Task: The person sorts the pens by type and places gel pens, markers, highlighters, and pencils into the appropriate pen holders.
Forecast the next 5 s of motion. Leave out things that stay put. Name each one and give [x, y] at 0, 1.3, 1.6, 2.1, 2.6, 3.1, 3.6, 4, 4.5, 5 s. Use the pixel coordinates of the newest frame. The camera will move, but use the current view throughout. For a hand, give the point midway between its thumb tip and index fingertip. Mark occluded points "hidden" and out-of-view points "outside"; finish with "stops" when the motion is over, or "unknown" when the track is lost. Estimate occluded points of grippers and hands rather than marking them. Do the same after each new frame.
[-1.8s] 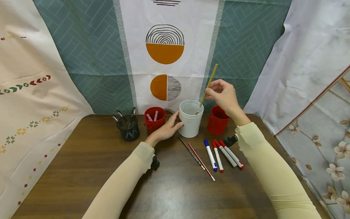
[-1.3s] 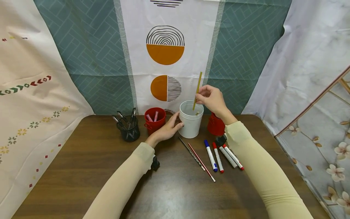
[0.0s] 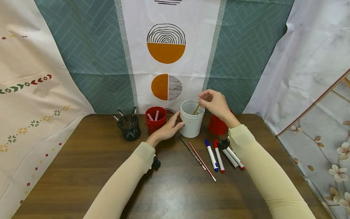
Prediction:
black pencil: [192, 153] [192, 153] [192, 153] [192, 153] [191, 154] [191, 156] [200, 146] [215, 129] [222, 107] [221, 89]
right hand: [198, 99] [197, 141] [194, 147] [191, 153] [192, 155] [190, 157] [203, 150] [216, 135] [220, 112] [217, 94]

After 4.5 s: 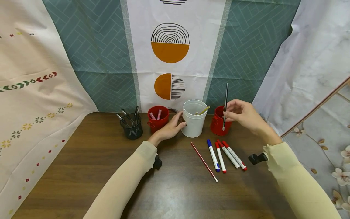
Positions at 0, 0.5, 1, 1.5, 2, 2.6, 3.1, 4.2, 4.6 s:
black pencil: [225, 107] [224, 89] [217, 83] [203, 90] [200, 94] [187, 108] stops
right hand: [223, 112] [221, 94] [212, 88] [199, 96] [197, 100] [200, 99] [211, 100] [208, 137] [203, 149]

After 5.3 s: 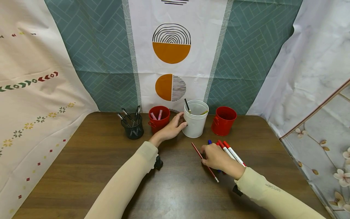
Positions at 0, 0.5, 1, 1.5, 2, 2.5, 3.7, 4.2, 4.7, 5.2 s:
red pencil: [205, 162] [203, 163] [202, 160] [208, 148] [215, 129] [221, 106] [202, 88] [196, 96] [194, 101] [202, 112]
right hand: [201, 157] [198, 159] [199, 158] [206, 148] [214, 130] [219, 107] [200, 90] [194, 98] [193, 100] [205, 102]

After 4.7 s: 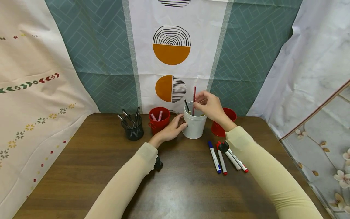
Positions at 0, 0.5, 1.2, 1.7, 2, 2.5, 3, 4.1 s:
red pencil: [194, 102] [203, 112] stops
left hand: [184, 120] [184, 120] [182, 123] [182, 130] [185, 134] [199, 135] [210, 129] [217, 117]
right hand: [193, 101] [205, 103] [228, 119] [238, 130] [239, 137] [241, 144] [239, 149] [236, 154]

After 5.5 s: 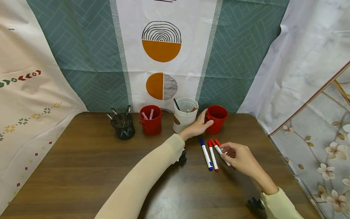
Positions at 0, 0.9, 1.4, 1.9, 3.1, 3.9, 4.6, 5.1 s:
white marker with blue cap: [206, 155] [206, 155] [206, 155] [210, 153] [232, 104] [227, 106] [224, 107] [217, 112]
right hand: [220, 152] [205, 152] [203, 154] [208, 153] [229, 106] [225, 107] stops

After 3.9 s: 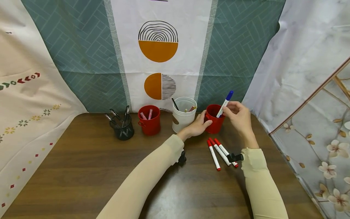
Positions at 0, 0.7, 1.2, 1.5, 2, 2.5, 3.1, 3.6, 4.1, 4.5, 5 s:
white marker with blue cap: [225, 104] [223, 105] [215, 111] stops
white marker with red cap: [214, 155] [214, 155] [214, 155] [214, 155] [214, 155] [214, 155] [214, 155] [211, 154] [210, 154] [213, 150] [224, 134]
right hand: [223, 106] [221, 107] [221, 107] [224, 109] [224, 116] [217, 131] [211, 147] [210, 153] [209, 153] [211, 148] [221, 134]

